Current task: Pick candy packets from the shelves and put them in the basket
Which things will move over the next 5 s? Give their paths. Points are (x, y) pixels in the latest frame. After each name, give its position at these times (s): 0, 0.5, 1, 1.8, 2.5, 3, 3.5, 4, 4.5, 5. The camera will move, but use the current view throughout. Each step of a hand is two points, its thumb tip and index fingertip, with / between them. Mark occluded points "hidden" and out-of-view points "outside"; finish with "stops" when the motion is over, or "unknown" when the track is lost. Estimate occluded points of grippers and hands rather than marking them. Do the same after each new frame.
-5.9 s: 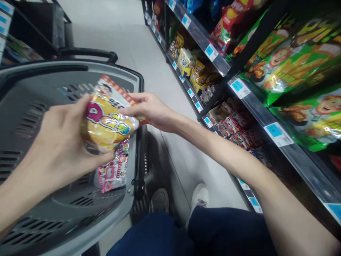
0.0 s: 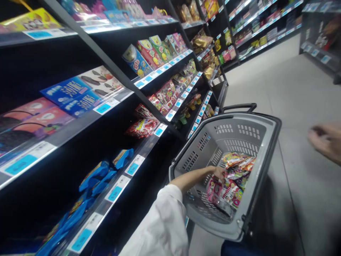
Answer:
red cola gummy packet: (229, 175) (220, 149) (226, 149) (225, 144) (223, 142) (228, 138) (220, 148) (233, 165) (241, 149) (241, 150)
left hand: (226, 184)/(225, 182) (217, 145)/(218, 142) (216, 135)/(222, 140) (206, 134)/(214, 131) (203, 132)/(210, 128) (217, 136)/(228, 141) (207, 133)/(225, 135) (228, 145)/(240, 151) (245, 170)/(242, 156) (243, 172)/(241, 156)

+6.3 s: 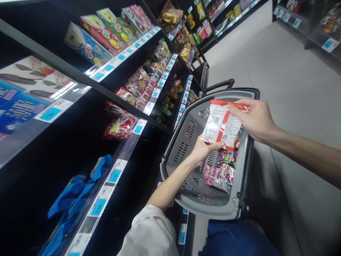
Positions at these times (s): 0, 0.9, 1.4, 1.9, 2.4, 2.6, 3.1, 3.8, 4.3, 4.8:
red cola gummy packet: (224, 124) (222, 122) (220, 117) (217, 120) (218, 118) (221, 115) (218, 117) (216, 120) (216, 121) (216, 116)
left hand: (228, 145)/(222, 135) (222, 141)/(216, 132) (209, 131)/(203, 119) (204, 131)/(210, 132) (203, 132)/(209, 134) (209, 131)/(209, 132) (206, 126)/(202, 135) (196, 122)/(195, 137) (195, 122)/(194, 138) (195, 122)/(198, 133)
right hand: (224, 105)/(227, 108) (225, 105)/(228, 105) (230, 103)/(225, 107) (221, 109)/(224, 112) (221, 107)/(232, 114) (226, 100)/(234, 109) (227, 99)/(230, 109) (225, 102)/(228, 112) (224, 103)/(226, 112) (229, 96)/(230, 110)

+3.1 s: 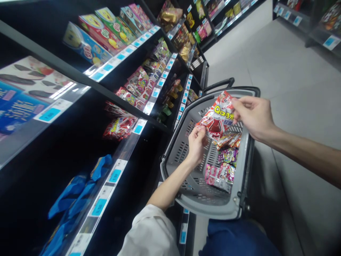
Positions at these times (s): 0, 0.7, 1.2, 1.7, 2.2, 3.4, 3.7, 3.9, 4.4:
left hand: (207, 125)/(202, 135) (196, 122)/(195, 136) (195, 121)/(194, 138) (195, 121)/(199, 132) (202, 129)/(197, 126) (207, 127)/(203, 122) (208, 129)/(203, 122) (208, 129)/(203, 123) (205, 126)/(201, 124)
right hand: (228, 98)/(231, 108) (226, 101)/(228, 111) (225, 102)/(227, 111) (229, 94)/(230, 109) (225, 112)/(230, 108) (225, 112)/(230, 108) (225, 112)/(229, 109) (225, 112)/(229, 109) (228, 107)/(224, 107)

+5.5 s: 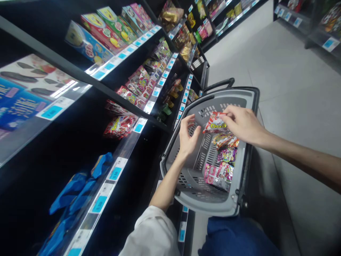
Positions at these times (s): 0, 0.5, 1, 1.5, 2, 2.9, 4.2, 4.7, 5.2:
red cola gummy packet: (217, 123) (217, 136) (212, 141) (133, 115) (116, 122) (124, 122) (115, 123) stops
left hand: (201, 126)/(196, 116) (206, 127)/(206, 128) (211, 136)/(207, 138) (127, 113)/(126, 115) (107, 119)/(104, 118) (129, 122)/(127, 118) (203, 133)/(202, 131) unknown
right hand: (221, 115)/(222, 119) (211, 126)/(217, 124) (212, 132)/(216, 129) (225, 142)/(225, 142) (224, 143)/(226, 139) (225, 143)/(225, 139) (221, 138)/(224, 139) stops

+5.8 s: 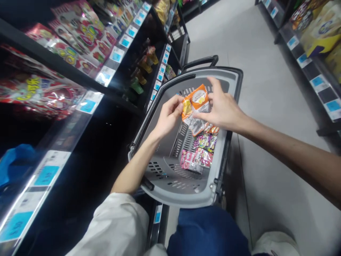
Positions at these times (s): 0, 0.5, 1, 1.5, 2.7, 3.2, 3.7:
orange and yellow QQ candy packet: (196, 110) (180, 102) (187, 90) (187, 108) (205, 108) (198, 93) (206, 100)
right hand: (196, 116)/(202, 82) (198, 118)/(197, 117) (201, 105)/(201, 110) (201, 118)/(197, 123) (211, 89)/(212, 89) (218, 77)/(211, 70) (209, 101)/(210, 82)

